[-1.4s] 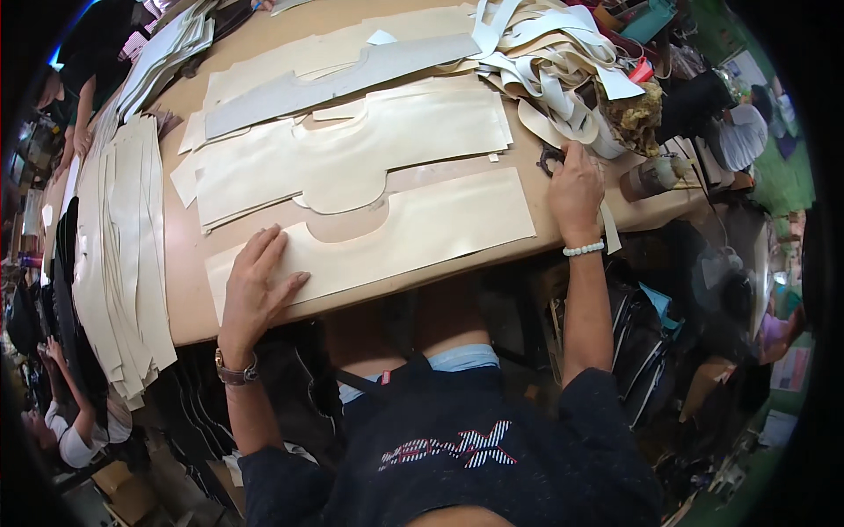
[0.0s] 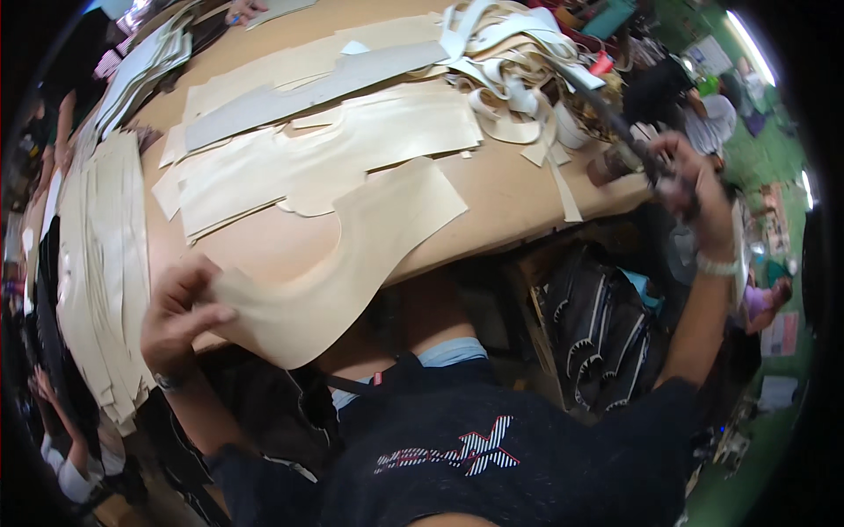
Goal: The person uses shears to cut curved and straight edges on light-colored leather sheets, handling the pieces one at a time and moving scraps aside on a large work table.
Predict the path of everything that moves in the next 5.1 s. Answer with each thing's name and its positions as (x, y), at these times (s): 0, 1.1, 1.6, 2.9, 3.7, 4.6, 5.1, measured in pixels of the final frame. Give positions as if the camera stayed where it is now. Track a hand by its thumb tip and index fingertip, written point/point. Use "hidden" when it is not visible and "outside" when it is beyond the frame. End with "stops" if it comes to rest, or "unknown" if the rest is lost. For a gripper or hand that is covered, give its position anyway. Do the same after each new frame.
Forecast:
large black shears: (633, 142) (449, 303) (416, 321) (406, 313) (405, 309) (406, 319) (402, 309)
cream leather panel with curved notch: (336, 283) (289, 206) (290, 206) (309, 218) (310, 215) (311, 211) (319, 217)
left hand: (226, 313)/(214, 280) (328, 263)/(305, 239) (330, 233)/(293, 203) (351, 258)/(320, 221) (353, 258)/(325, 222) (314, 241)/(285, 205) (332, 266)/(302, 227)
right hand: (668, 176)/(656, 149) (451, 371)/(464, 362) (427, 398)/(436, 370) (411, 395)/(422, 369) (408, 384)/(425, 369) (412, 386)/(429, 376) (407, 382)/(425, 367)

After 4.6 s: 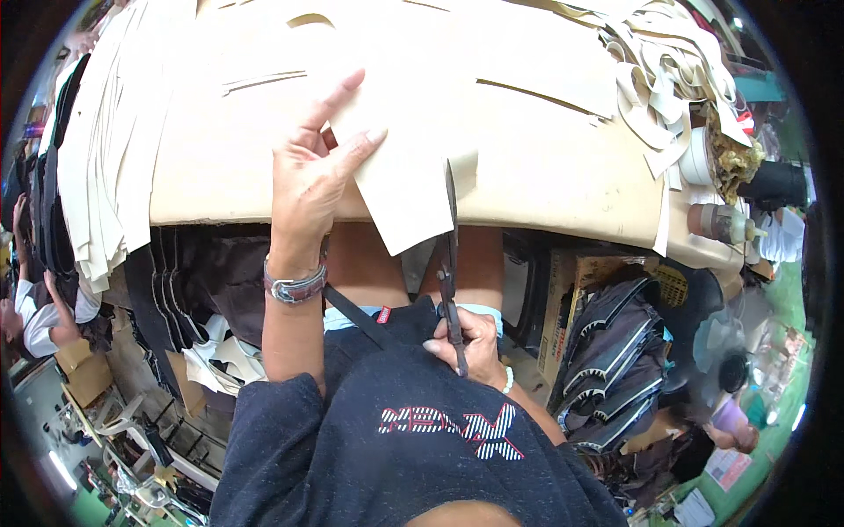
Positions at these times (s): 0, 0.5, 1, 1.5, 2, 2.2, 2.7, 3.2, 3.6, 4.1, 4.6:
large black shears: (450, 267) (451, 254) (447, 252) (446, 251) (452, 247) (453, 245) (451, 247) (449, 250) (445, 261) stops
cream leather panel with curved notch: (396, 92) (403, 104) (405, 108) (404, 112) (405, 120) (406, 122) (404, 125) (405, 129) (405, 136) (403, 140) (402, 143)
left hand: (384, 132)/(363, 73) (394, 173)/(375, 108) (396, 174)/(373, 112) (393, 167)/(370, 104) (388, 159)/(374, 102) (391, 175)/(377, 117) (392, 181)/(379, 121) (396, 179)/(382, 119) (410, 166)/(404, 114) (417, 199)/(417, 147) (414, 207)/(415, 153)
right hand: (422, 344)/(444, 339) (419, 339)/(444, 328) (419, 328)/(442, 330) (419, 327)/(441, 332) (420, 334)/(441, 320) (418, 327)/(435, 309) (418, 320)/(442, 326) (418, 323)/(438, 329) (418, 342)/(440, 334) (414, 336)/(436, 326) (416, 331)/(437, 329)

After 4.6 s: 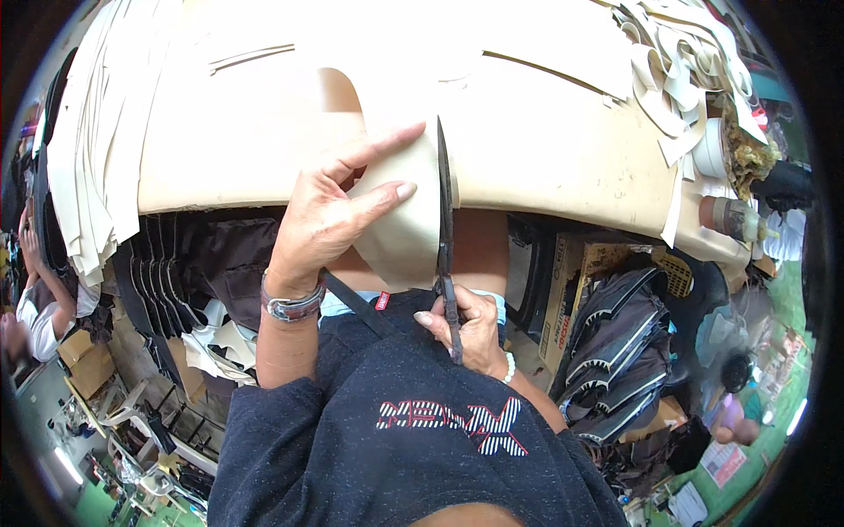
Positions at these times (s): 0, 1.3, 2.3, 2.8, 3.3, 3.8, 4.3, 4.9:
large black shears: (446, 241) (449, 238) (447, 242) (452, 229) (447, 230) (446, 231) (438, 234) (442, 224)
cream leather panel with curved notch: (400, 119) (406, 159) (404, 173) (418, 183) (416, 187) (417, 187) (395, 168) (404, 185)
left hand: (413, 189)/(415, 130) (420, 195)/(417, 126) (401, 144)/(376, 69) (416, 164)/(386, 89) (409, 175)/(384, 100) (412, 176)/(385, 101) (367, 116)/(353, 46) (388, 159)/(368, 88)

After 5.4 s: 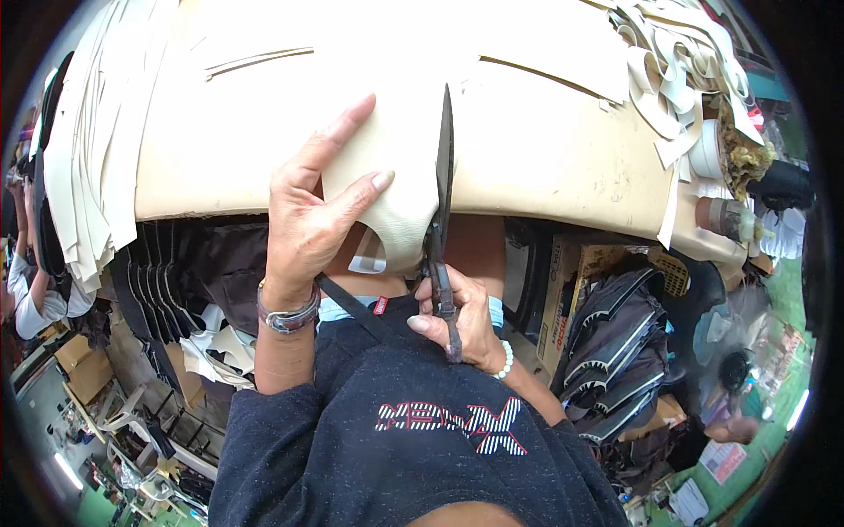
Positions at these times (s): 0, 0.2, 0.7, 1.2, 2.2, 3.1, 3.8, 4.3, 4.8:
cream leather panel with curved notch: (402, 198) (404, 199) (408, 202) (409, 209) (393, 177) (387, 206) (386, 214) (389, 217) (394, 224)
left hand: (386, 177)/(368, 102) (387, 181)/(371, 104) (391, 183)/(376, 107) (394, 185)/(381, 112) (404, 108)/(408, 58) (400, 159)/(400, 98) (396, 171)/(398, 108) (404, 173)/(406, 108) (407, 179)/(408, 109)
right hand: (406, 324)/(429, 304) (407, 323)/(430, 303) (407, 317)/(431, 307) (409, 308)/(433, 309) (404, 310)/(426, 313) (404, 317)/(415, 298) (398, 314)/(413, 294) (397, 305)/(423, 302) (399, 307)/(421, 301)

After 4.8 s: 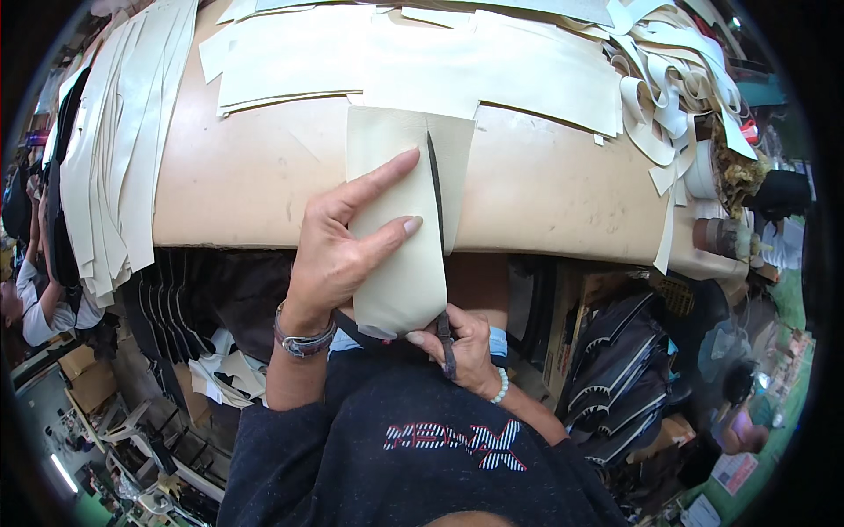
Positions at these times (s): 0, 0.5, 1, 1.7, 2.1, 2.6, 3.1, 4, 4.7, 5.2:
large black shears: (442, 253) (442, 247) (465, 163) (473, 2) (545, 8) (543, 11) (531, 10) (533, 2) outside (547, 1)
cream leather panel with curved notch: (401, 266) (401, 267) (404, 149) (351, 122) (74, 120) (94, 124) stops
long cream leather offcut strip: hidden hidden (502, 47) (425, 78) (425, 78) (425, 78) (425, 78) (425, 78) (425, 78) (415, 81)
left hand: (412, 223)/(413, 156) (414, 230)/(414, 162) (410, 179)/(410, 115) (360, 65)/(340, 19) unknown
right hand: (406, 338)/(427, 333) (405, 330)/(425, 324) (416, 262)/(441, 269) (456, 20)/(458, 49) (526, 19)/(518, 44) (523, 19)/(522, 46) (490, 24)/(502, 48) (480, 19)/(491, 52) (481, 18)/(490, 60) (491, 16)/(493, 56)

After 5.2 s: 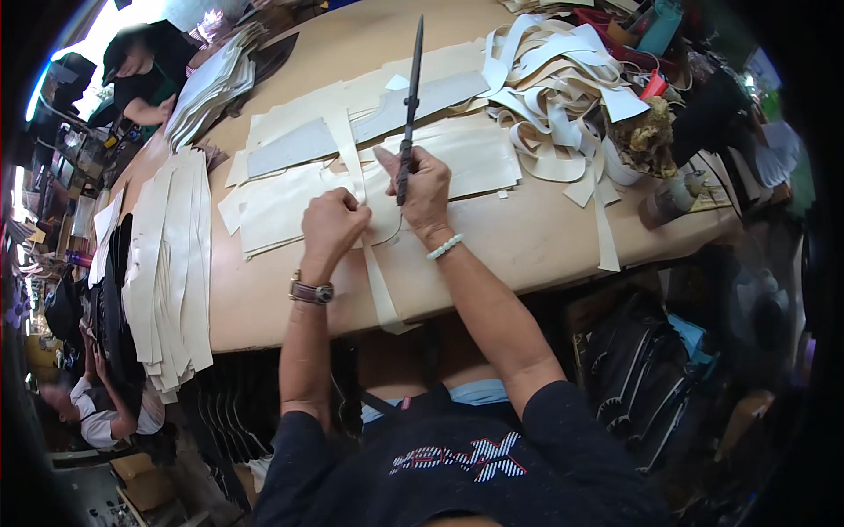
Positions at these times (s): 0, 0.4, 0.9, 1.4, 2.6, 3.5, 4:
large black shears: (410, 116) (440, 104) (441, 107) (425, 110) (396, 222) (409, 327) (409, 328)
cream leather panel with curved notch: (376, 187) (376, 187) (376, 187) (376, 187) (280, 211) (304, 205) (306, 206)
long cream leather offcut strip: (361, 211) (430, 59) hidden hidden hidden hidden hidden
left hand: (364, 206)/(351, 209) outside/(438, 4) (452, 27)/(455, 24) (295, 206)/(283, 178) (260, 238)/(245, 213) (330, 265)/(297, 223) (331, 267)/(300, 226)
right hand: (377, 152)/(395, 176) (383, 158)/(401, 168) (386, 161)/(406, 172) (382, 163)/(398, 174) (380, 280)/(399, 295) (400, 410)/(422, 388) (397, 411)/(421, 390)

